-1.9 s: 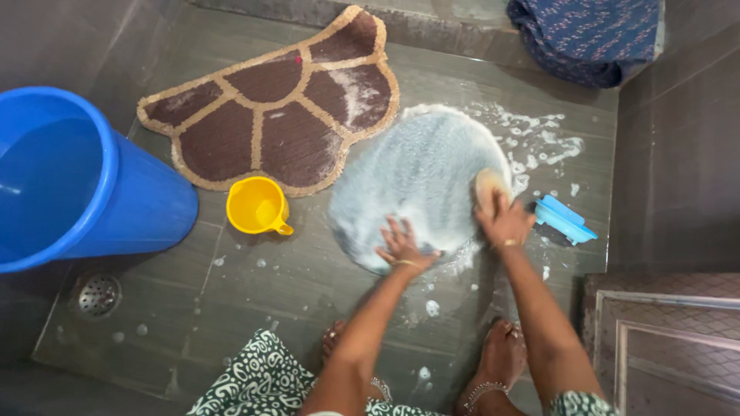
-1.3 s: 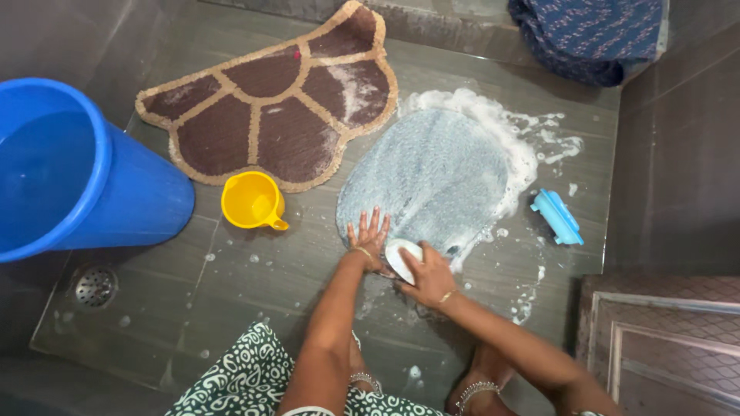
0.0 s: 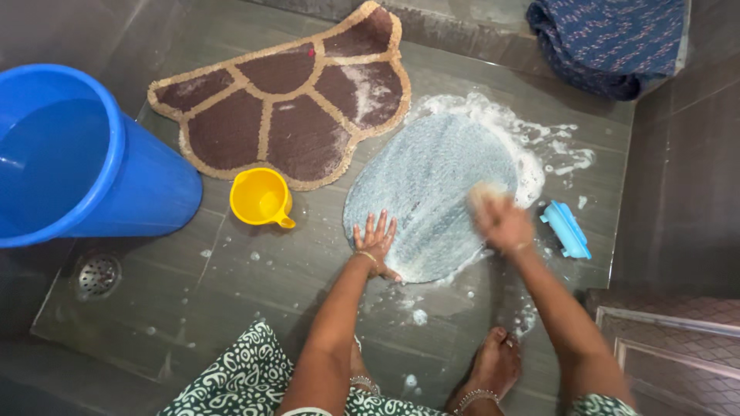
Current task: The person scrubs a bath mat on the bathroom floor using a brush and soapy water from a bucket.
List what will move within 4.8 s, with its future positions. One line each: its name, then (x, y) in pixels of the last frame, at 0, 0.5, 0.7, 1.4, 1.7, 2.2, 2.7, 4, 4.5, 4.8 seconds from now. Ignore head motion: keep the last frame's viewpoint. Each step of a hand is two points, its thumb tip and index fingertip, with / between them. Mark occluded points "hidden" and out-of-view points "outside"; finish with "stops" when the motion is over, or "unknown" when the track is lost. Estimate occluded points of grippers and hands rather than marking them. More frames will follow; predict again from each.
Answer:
beige oval scrub brush: (488, 203) (489, 175) (437, 193) (425, 159) (373, 196) (355, 201) (347, 208) (493, 132) (496, 145) (385, 205)
right hand: (472, 222)/(481, 197) (481, 172)/(507, 167) (428, 215)/(437, 190) (419, 167)/(418, 153) (379, 215)/(378, 192) (363, 202)/(360, 181) (358, 211)/(359, 183) (467, 122)/(483, 128) (472, 145)/(489, 148) (398, 206)/(409, 181)

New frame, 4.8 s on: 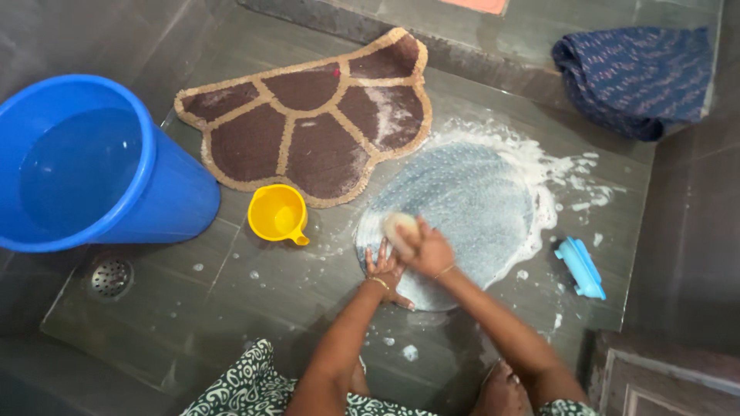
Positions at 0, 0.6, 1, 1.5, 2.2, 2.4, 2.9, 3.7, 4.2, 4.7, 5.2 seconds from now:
light blue oval bath mat: (446, 225) (444, 230) (451, 236) (462, 233) (418, 234) (418, 237) (413, 230) (414, 237) (409, 242) stops
beige oval scrub brush: (401, 231) (480, 267) (456, 320) (485, 307) (483, 227) (486, 249) (498, 222) (421, 248) (392, 239) (415, 204) (436, 179)
left hand: (410, 312)/(407, 250) (408, 318)/(404, 251) (412, 284)/(423, 266) (421, 194)/(403, 182) (403, 277)/(394, 283) (398, 262)/(385, 255) (418, 282)/(388, 237) (396, 302)/(383, 233) (392, 308)/(381, 243) stops
right hand: (414, 233)/(426, 209) (451, 279)/(474, 261) (431, 309)/(470, 307) (457, 302)/(490, 291) (463, 243)/(483, 212) (462, 265)/(490, 242) (474, 234)/(496, 210) (428, 261)/(433, 239) (396, 254)/(400, 229) (414, 224)/(421, 204) (418, 190)/(432, 176)

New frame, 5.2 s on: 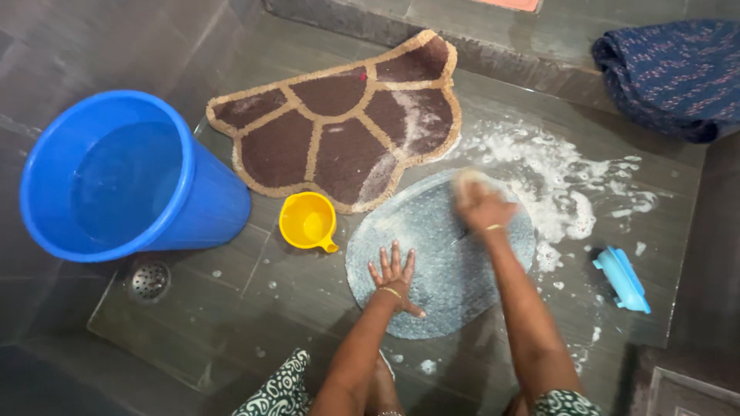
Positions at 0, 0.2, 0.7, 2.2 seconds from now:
light blue oval bath mat: (439, 253) (439, 250) (438, 257) (439, 275)
beige oval scrub brush: (469, 190) (433, 184) (435, 188) (549, 279)
left hand: (421, 319)/(410, 250) (419, 317)/(409, 251) (418, 319)/(407, 251) (311, 239)/(322, 242)
right hand: (451, 200)/(464, 185) (424, 204)/(434, 188) (425, 204)/(433, 185) (435, 305)/(432, 276)

